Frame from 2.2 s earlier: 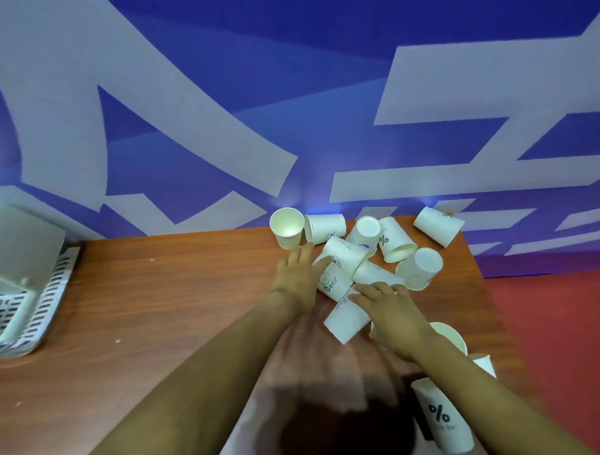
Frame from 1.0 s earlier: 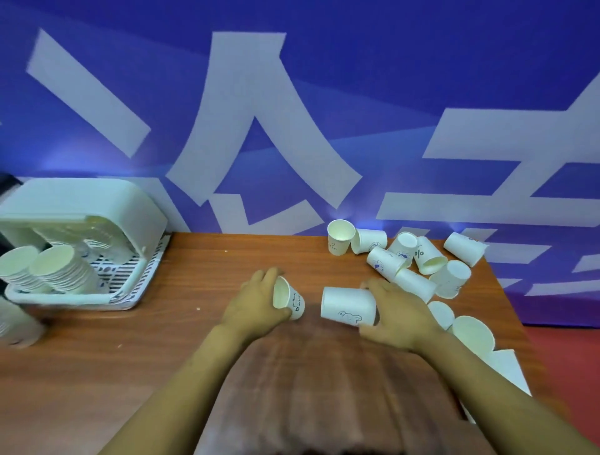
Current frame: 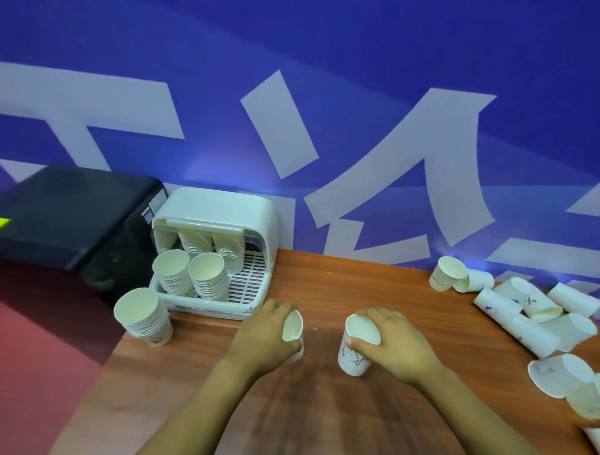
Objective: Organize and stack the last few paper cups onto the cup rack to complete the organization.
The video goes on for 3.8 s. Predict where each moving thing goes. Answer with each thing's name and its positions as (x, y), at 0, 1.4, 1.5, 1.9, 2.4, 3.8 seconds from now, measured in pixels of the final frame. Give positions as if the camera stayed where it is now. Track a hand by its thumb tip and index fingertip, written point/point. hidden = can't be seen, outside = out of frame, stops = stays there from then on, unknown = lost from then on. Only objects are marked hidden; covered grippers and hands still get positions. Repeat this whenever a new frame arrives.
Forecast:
white paper cup with bear drawing: (293, 334) (168, 258) (172, 263) (171, 262) (166, 262) (166, 262)
white paper cup with line drawing: (358, 344) (203, 262) stops
left hand: (302, 334)/(298, 298) (167, 266)/(169, 235) (170, 276)/(172, 246) (169, 277)/(173, 247) (206, 298)/(216, 278) (488, 388)/(479, 368)
right hand: (346, 334)/(354, 308) (182, 270)/(200, 235) (185, 280)/(203, 242) (194, 282)/(206, 245) (245, 321)/(253, 300) (570, 422)/(561, 390)

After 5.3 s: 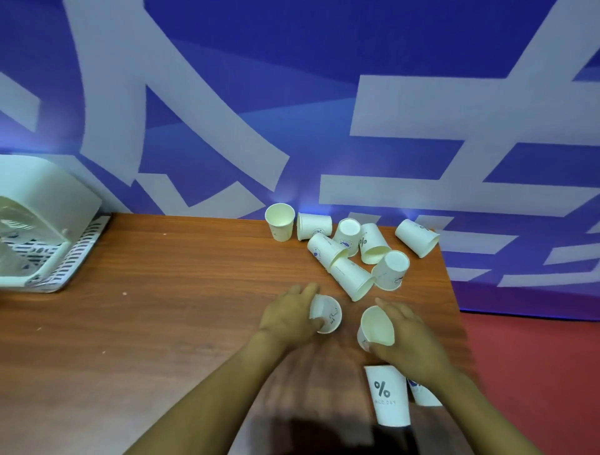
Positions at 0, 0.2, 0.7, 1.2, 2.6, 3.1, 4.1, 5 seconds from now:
white paper cup with rabbit drawing: (324, 313) (285, 309) (180, 319) (34, 315) (15, 259) outside hidden hidden
white paper cup: (376, 329) (352, 329) (245, 336) (85, 335) (43, 292) outside (11, 260) (11, 260)
left hand: (325, 317)/(317, 289) (277, 328)/(261, 306) (165, 345)/(158, 316) (16, 342)/(25, 289) (12, 270)/(23, 229) outside outside (20, 300)/(40, 280)
right hand: (365, 341)/(375, 293) (341, 340)/(350, 291) (233, 350)/(252, 294) (73, 350)/(101, 293) (15, 302)/(55, 259) outside outside (70, 325)/(85, 306)

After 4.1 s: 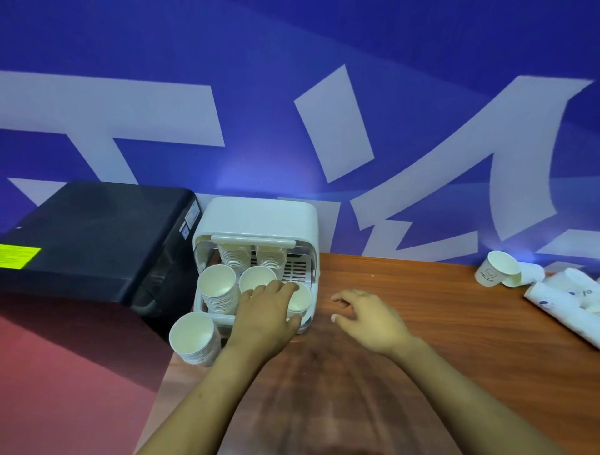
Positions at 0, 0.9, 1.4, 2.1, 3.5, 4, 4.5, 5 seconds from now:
white paper cup with small print: (497, 268) (497, 268) (497, 268) (496, 268) (447, 319) (358, 336) (305, 296) (302, 293)
white paper cup with blue logo: (527, 274) (527, 274) (527, 274) (518, 274) (513, 314) (429, 335) (389, 342) (385, 326)
left hand: (300, 307)/(298, 280) (405, 348)/(396, 327) (464, 319)/(453, 299) (520, 274)/(495, 244) (486, 342)/(459, 297) (378, 361)/(362, 307) (312, 315)/(301, 265) (307, 307)/(296, 263)
right hand: (332, 312)/(329, 294) (460, 375)/(448, 355) (519, 343)/(508, 323) (536, 281)/(530, 255) (532, 337)/(527, 288) (435, 357)/(442, 317) (387, 359)/(397, 309) (382, 344)/(391, 297)

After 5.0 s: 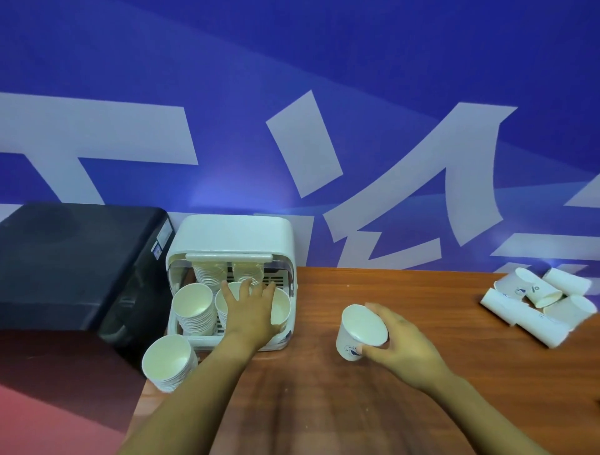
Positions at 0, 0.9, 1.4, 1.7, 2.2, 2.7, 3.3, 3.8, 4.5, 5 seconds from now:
white paper cup with blue logo: (360, 332) (272, 314) (269, 308) stops
white paper cup with percent sign: outside outside outside outside outside outside outside outside (596, 392) (539, 383)
white paper cup with blue logo: outside outside outside outside outside outside outside outside outside (596, 391)
left hand: (284, 319)/(272, 277) (252, 319)/(246, 285) (294, 345)/(294, 317) (354, 368)/(351, 345) (525, 415)/(508, 388) (548, 388)/(529, 368) outside outside outside/(591, 372) (578, 405)/(532, 360)
right hand: (358, 349)/(364, 303) (273, 347)/(284, 302) (325, 378)/(324, 349) (387, 378)/(380, 351) (565, 425)/(542, 396) (596, 414)/(576, 389) outside outside outside outside/(585, 361)

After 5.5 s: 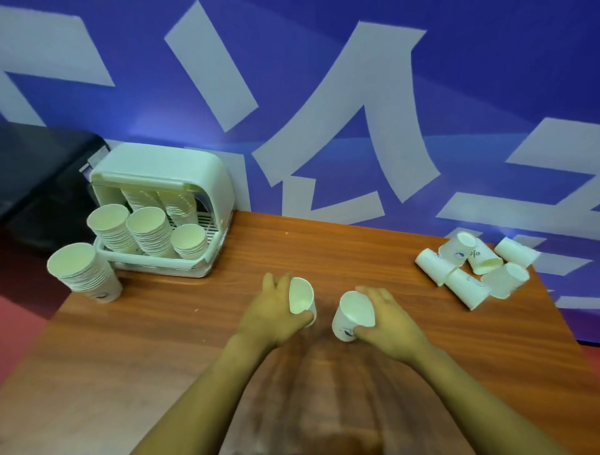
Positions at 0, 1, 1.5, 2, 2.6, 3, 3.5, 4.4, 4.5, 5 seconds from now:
white paper cup with percent sign: (302, 300) (164, 215) (180, 226) (154, 225) hidden hidden hidden hidden hidden hidden
white paper cup with blue logo: (352, 315) (277, 289) (270, 281) (191, 218) (185, 233) stops
white paper cup with blue logo: (435, 265) (435, 265) (435, 265) (435, 265) (435, 265) (435, 265) (435, 265) (437, 264) (436, 266) (427, 275)
left hand: (312, 313)/(293, 276) (169, 223)/(164, 197) (184, 232)/(179, 199) (137, 225)/(139, 195) (150, 236)/(149, 203) (206, 254)/(212, 241) (369, 283)/(366, 264) (443, 272)/(449, 244) (437, 272)/(448, 246) (435, 279)/(427, 258)
right hand: (352, 327)/(356, 283) (267, 296)/(283, 265) (256, 288)/(274, 258) (169, 225)/(189, 190) (183, 248)/(205, 220) (247, 277)/(258, 267) (403, 301)/(402, 290) (468, 289)/(473, 268) (466, 294)/(473, 269) (471, 294)/(479, 271)

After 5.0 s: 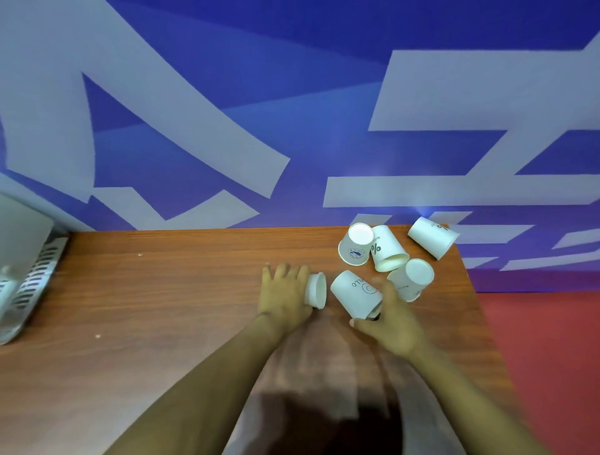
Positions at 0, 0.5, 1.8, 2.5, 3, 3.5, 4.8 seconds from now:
white paper cup with blue logo: (314, 290) (239, 331) outside outside outside hidden hidden
white paper cup with smiley print: (356, 295) (315, 332) outside (9, 363) outside outside outside
left hand: (313, 302)/(306, 272) (238, 366)/(224, 295) outside outside outside outside (200, 393)/(206, 344)
right hand: (349, 324)/(370, 283) (290, 346)/(311, 291) outside outside outside outside (257, 389)/(264, 347)

